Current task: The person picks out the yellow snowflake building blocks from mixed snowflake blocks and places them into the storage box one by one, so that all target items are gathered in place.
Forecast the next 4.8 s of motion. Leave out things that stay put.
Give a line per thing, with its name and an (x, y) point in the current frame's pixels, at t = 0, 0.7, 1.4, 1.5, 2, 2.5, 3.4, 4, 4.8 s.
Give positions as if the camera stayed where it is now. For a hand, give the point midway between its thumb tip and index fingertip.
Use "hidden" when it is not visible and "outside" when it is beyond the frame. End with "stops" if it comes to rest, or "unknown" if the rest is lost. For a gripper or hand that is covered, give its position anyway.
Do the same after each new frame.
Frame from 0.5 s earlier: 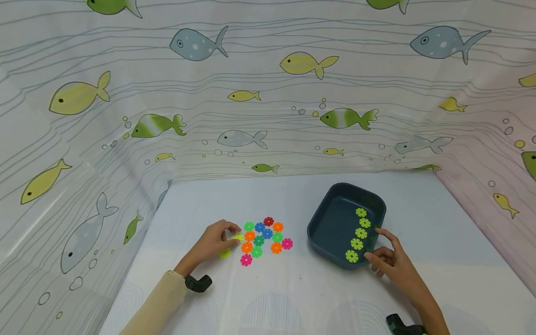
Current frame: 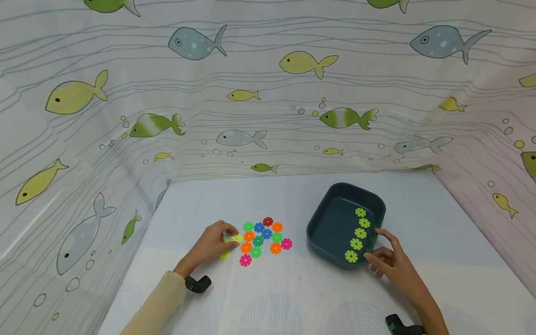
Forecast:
yellow snowflake block: (237, 239) (237, 238) (245, 231) (248, 231) (259, 229) (271, 227) (294, 224) (312, 220) (336, 226)
left hand: (232, 241) (233, 237) (241, 233) (243, 232) (254, 230) (266, 229) (289, 224) (308, 222) (334, 227)

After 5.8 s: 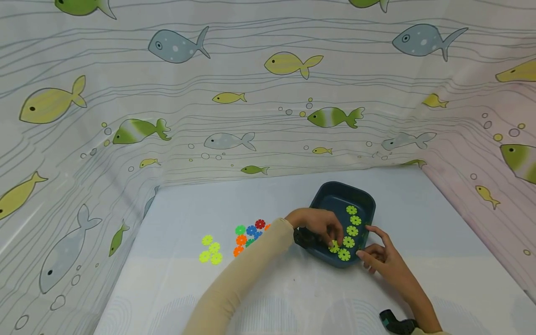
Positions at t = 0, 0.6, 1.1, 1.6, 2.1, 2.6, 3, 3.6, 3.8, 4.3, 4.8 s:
left hand: (333, 247) (330, 253) (329, 253) (330, 250) (330, 239) (313, 230) (290, 229) (257, 234) (246, 235) (223, 236) (206, 240)

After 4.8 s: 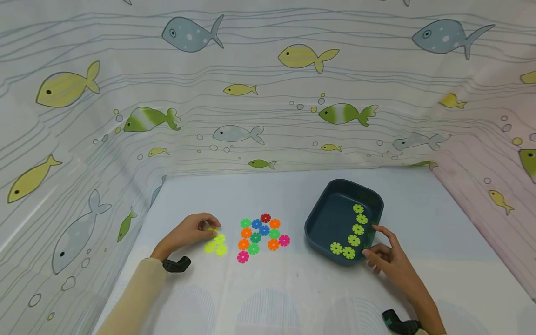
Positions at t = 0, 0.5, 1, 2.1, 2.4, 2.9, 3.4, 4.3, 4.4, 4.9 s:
yellow snowflake block: (213, 231) (213, 230) (212, 231) (215, 228) (218, 225) (226, 222) (235, 220) (255, 219) (256, 219) (266, 219)
left hand: (212, 232) (207, 231) (205, 233) (209, 228) (212, 226) (221, 223) (230, 222) (250, 221) (252, 220) (262, 221)

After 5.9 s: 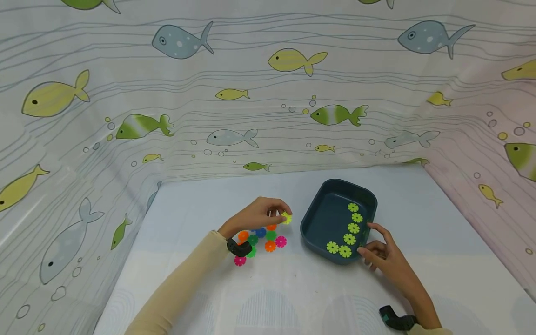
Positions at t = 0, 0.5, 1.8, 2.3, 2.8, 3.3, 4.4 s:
yellow snowflake block: (286, 218) (301, 217) (337, 226) (342, 230) (337, 233) stops
left hand: (283, 219) (297, 218) (334, 227) (340, 231) (337, 234) (336, 237) (309, 219)

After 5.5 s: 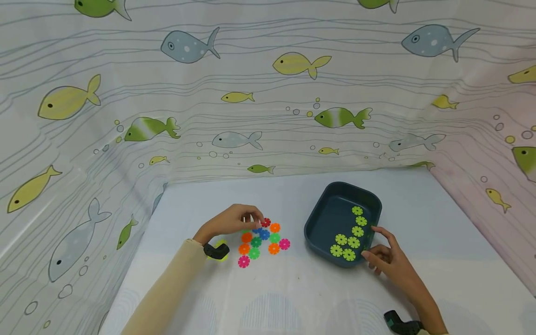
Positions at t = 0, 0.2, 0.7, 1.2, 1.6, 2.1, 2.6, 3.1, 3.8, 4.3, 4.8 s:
yellow snowflake block: (221, 243) (221, 243) (221, 243) (221, 243) (218, 242) (220, 239) (226, 234) (232, 232) (245, 226) (253, 223) (262, 221)
left hand: (256, 226) (244, 232) (224, 242) (215, 246) (215, 243) (217, 241) (223, 236) (229, 234) (241, 228) (250, 226) (258, 224)

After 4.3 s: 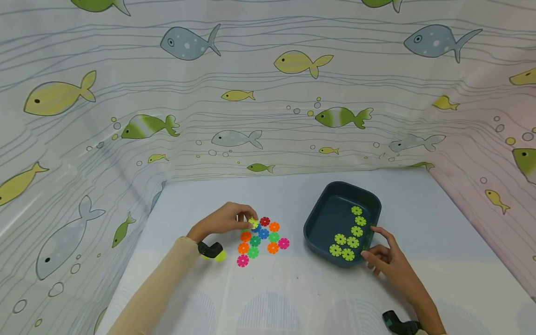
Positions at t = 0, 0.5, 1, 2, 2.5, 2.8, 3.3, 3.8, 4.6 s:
yellow snowflake block: (253, 222) (262, 221) (270, 218) (304, 217) (323, 217) (335, 217) (346, 221) (346, 223) (345, 226)
left hand: (249, 225) (258, 224) (267, 221) (300, 220) (320, 218) (333, 217) (346, 221) (346, 221) (344, 225)

